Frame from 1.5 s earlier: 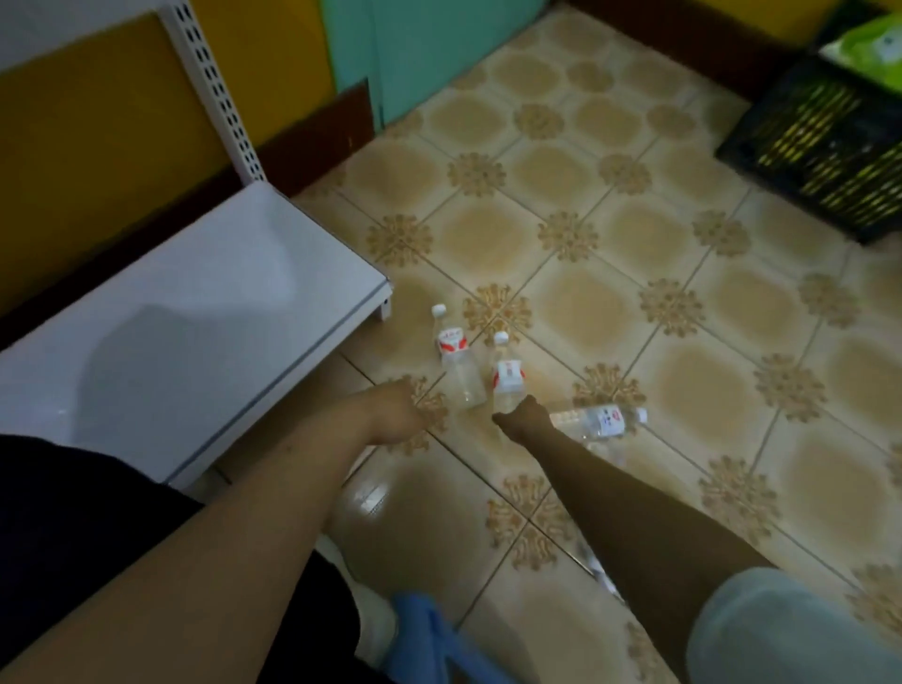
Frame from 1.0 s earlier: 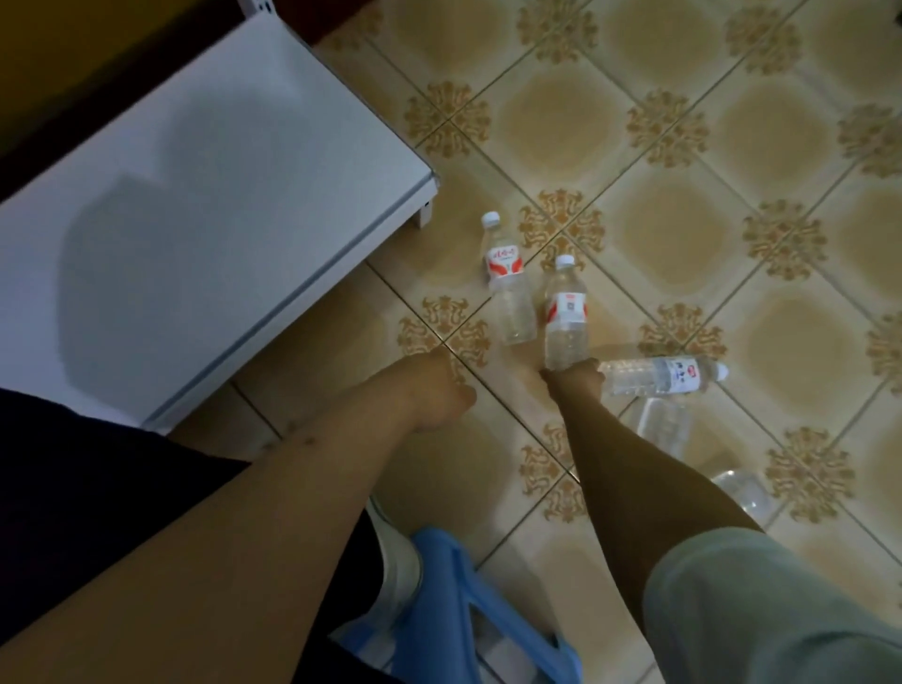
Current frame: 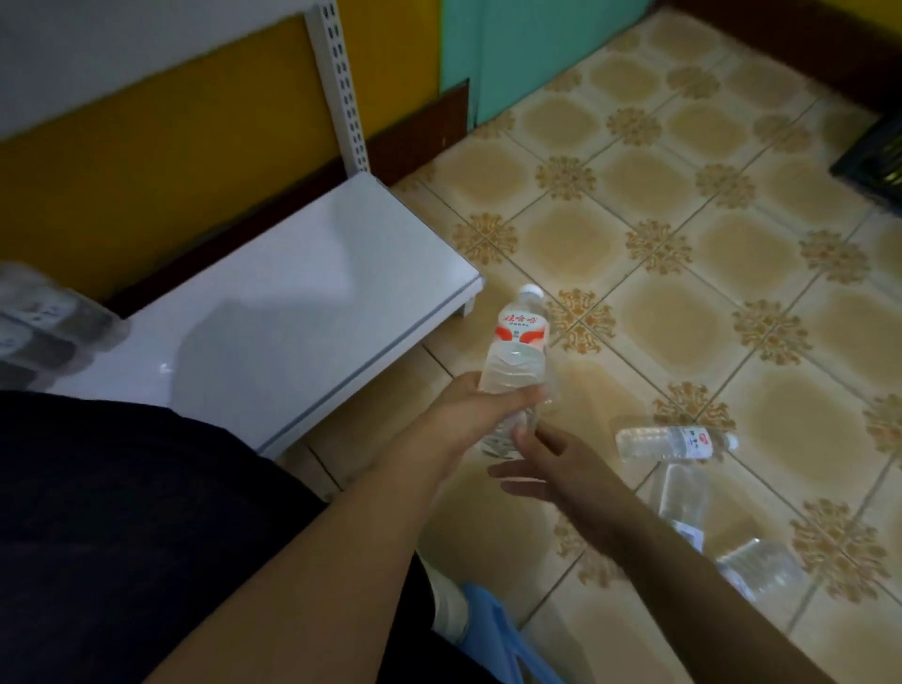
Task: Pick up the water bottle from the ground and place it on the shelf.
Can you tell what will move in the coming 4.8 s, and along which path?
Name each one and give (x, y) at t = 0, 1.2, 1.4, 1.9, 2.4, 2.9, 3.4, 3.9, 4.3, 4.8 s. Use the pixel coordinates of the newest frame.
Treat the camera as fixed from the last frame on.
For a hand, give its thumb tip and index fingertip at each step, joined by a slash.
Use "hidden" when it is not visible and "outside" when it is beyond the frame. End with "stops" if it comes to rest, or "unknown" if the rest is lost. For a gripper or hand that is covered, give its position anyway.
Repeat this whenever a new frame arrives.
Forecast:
clear water bottle with red and white label: (536, 354) (536, 354) (536, 354) (536, 354) (536, 354) (536, 354) (536, 354) (536, 354) (535, 352) (508, 383)

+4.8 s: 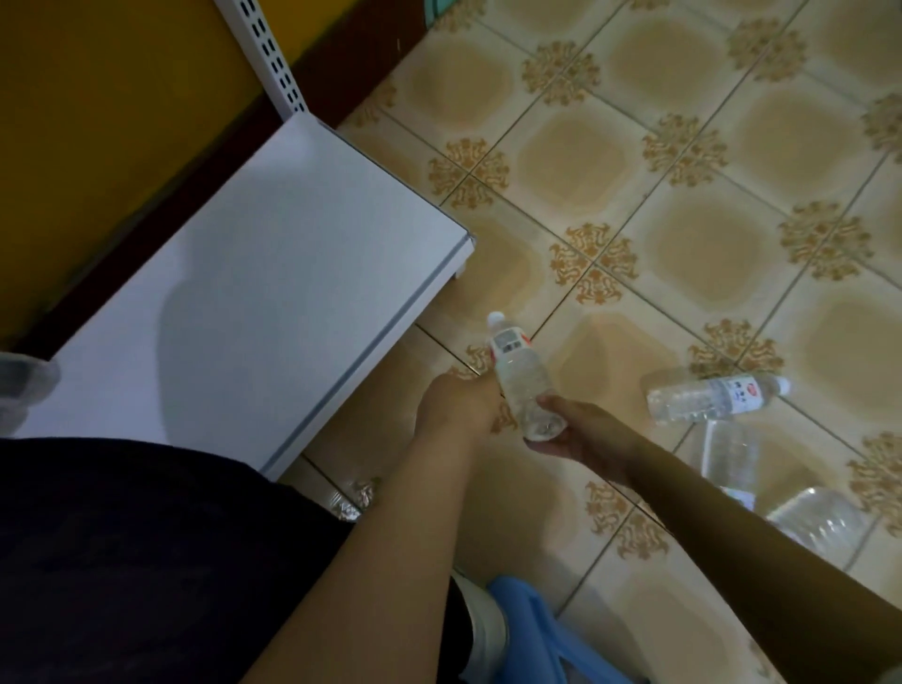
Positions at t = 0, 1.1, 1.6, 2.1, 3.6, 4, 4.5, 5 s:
clear water bottle with red and white label: (523, 378) outside hidden hidden hidden hidden hidden hidden
right hand: (536, 400)/(526, 410) outside/(376, 619) unknown

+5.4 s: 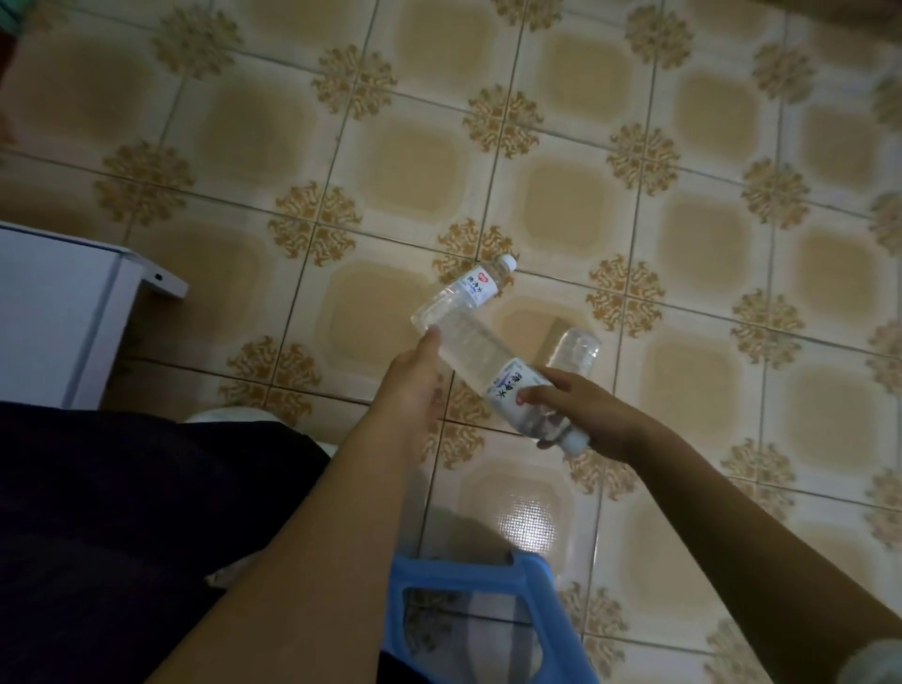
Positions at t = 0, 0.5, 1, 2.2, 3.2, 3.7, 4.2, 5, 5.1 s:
clear water bottle with white heart-logo label: (500, 378) (413, 232) hidden outside outside stops
clear water bottle with white heart-logo label: (464, 293) (464, 293) (464, 293) (464, 293) (464, 293) (464, 293) (464, 293) (449, 307) (422, 323)
left hand: (438, 324)/(450, 356) (273, 239)/(306, 253) unknown
right hand: (517, 392)/(509, 372) (523, 174)/(490, 202) unknown

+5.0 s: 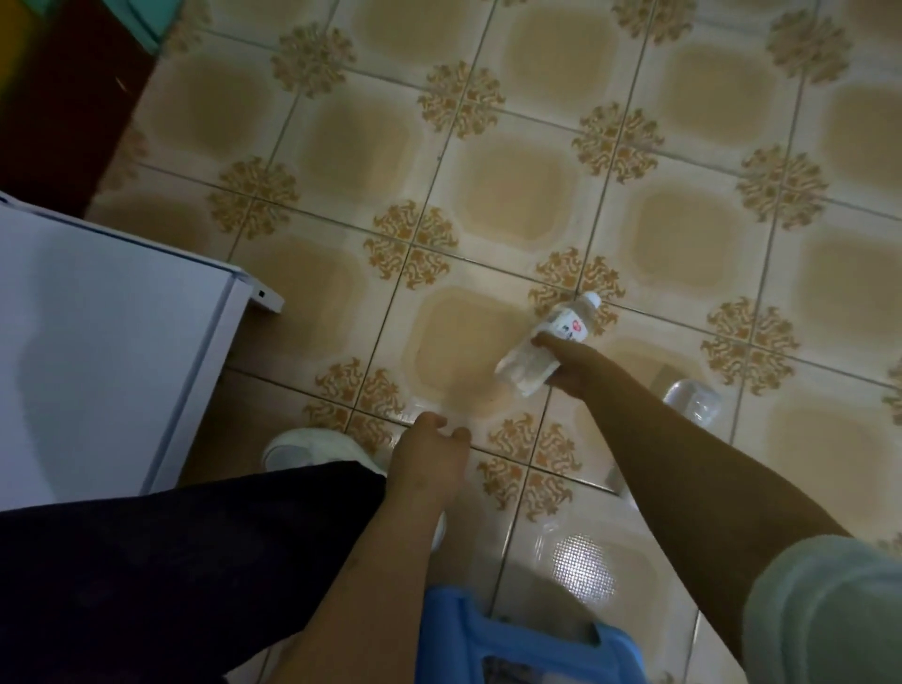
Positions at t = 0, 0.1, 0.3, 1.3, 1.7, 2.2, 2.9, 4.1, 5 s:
clear water bottle with white heart-logo label: (548, 346) (521, 363) (484, 378) hidden outside outside outside hidden hidden
clear water bottle with white heart-logo label: (685, 409) (685, 409) (685, 409) (685, 409) (685, 409) (685, 409) (685, 409) (685, 409) (671, 430)
left hand: (457, 425)/(444, 415) (471, 427)/(449, 412) (496, 448)/(456, 420) unknown
right hand: (528, 341)/(536, 346) (514, 363)/(514, 362) (471, 401)/(467, 382) unknown

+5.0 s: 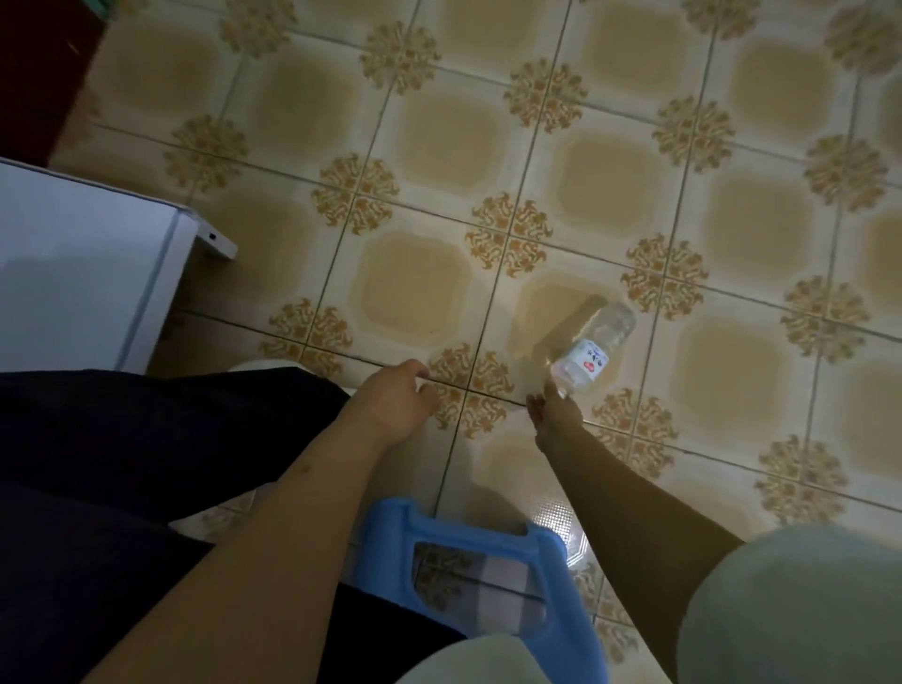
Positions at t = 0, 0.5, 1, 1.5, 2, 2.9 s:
clear water bottle with white heart-logo label: (591, 351) (548, 368) hidden outside outside outside
left hand: (429, 380)/(425, 368) (390, 376)/(387, 359) outside outside outside outside
right hand: (543, 378)/(547, 387) (571, 394)/(574, 407) (60, 449)/(111, 447) outside outside outside

